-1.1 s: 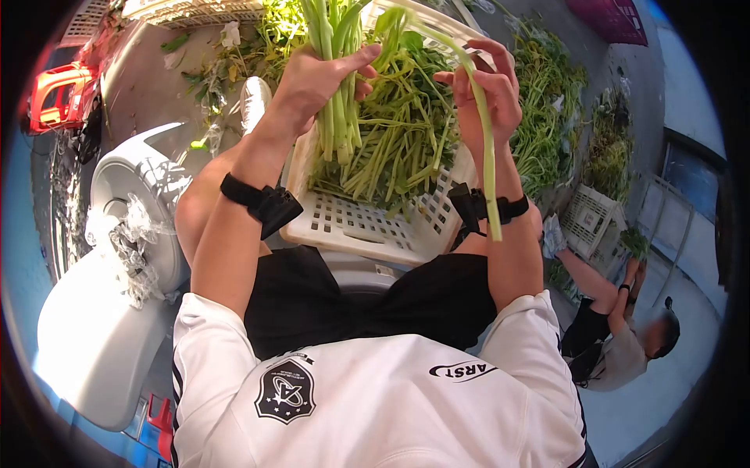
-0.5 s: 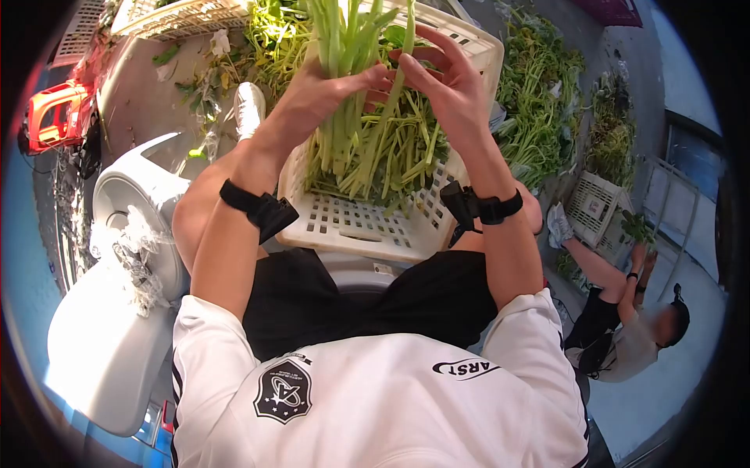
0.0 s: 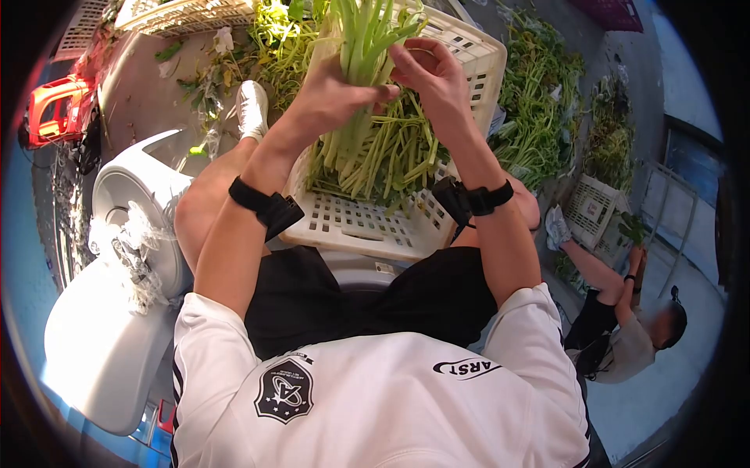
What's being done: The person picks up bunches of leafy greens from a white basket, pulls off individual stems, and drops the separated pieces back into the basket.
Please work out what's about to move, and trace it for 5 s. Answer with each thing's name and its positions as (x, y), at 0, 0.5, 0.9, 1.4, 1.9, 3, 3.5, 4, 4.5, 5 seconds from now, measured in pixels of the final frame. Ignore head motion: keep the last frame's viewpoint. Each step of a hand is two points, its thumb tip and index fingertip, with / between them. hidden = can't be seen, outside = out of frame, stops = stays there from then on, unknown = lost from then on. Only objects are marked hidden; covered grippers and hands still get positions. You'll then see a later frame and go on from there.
bunch of leafy green stalks: (357, 82) (361, 94) (339, 82) (331, 76) (326, 73) (272, 71) (310, 67) (322, 59) (327, 68) (349, 80)
single long green stem: hidden hidden hidden hidden hidden hidden (386, 123) (440, 119) (493, 120) (429, 116)
left hand: (397, 93)/(394, 74) (399, 120)/(395, 107) (371, 71)/(375, 75) (335, 39)/(360, 43) (349, 30)/(341, 52) (298, 24)/(292, 37) (339, 22)/(333, 29) (354, 17)/(351, 29) (367, 33)/(362, 47) (398, 68)/(382, 79)
right hand: (399, 51)/(400, 43) (437, 24)/(395, 31) (433, 34)/(405, 30) (330, 142)/(334, 140) (343, 153)/(346, 153) (378, 148)/(384, 140) (395, 108)/(397, 113) (444, 98)/(442, 102) (510, 108)/(497, 104) (428, 147)/(434, 128)

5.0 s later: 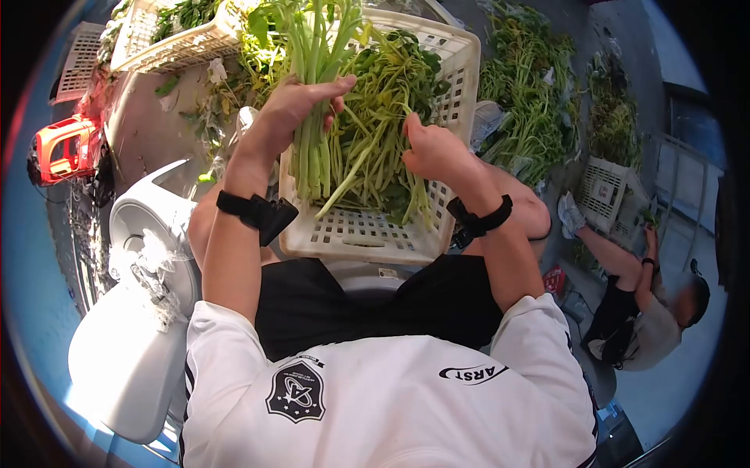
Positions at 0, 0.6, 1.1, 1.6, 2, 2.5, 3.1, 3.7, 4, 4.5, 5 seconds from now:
bunch of leafy green stalks: (313, 99) (318, 101) (339, 111) (363, 119) (368, 120) (380, 110) (398, 89) (359, 84) (313, 78) (370, 96) (394, 96)
single long green stem: (407, 119) (441, 118) (401, 104) (386, 124) hidden hidden hidden hidden hidden hidden hidden
left hand: (355, 80)/(344, 93) (359, 80)/(349, 92) (370, 84)/(378, 100) (375, 87)/(394, 99) (399, 113)/(399, 125) (392, 140)/(398, 122) (395, 142)/(392, 104) (368, 123)/(365, 108) (339, 81)/(338, 85) (383, 134)/(387, 129) (312, 153)/(290, 120)
right hand: (410, 150)/(414, 130) (418, 101)/(417, 74) (394, 91)/(394, 91) (373, 87)/(392, 86) (374, 84)/(364, 106) (372, 86)/(365, 79) (397, 66)/(395, 52) (383, 43)/(380, 57) (355, 70)/(337, 94) (378, 52)/(357, 59) (394, 50)/(384, 48)

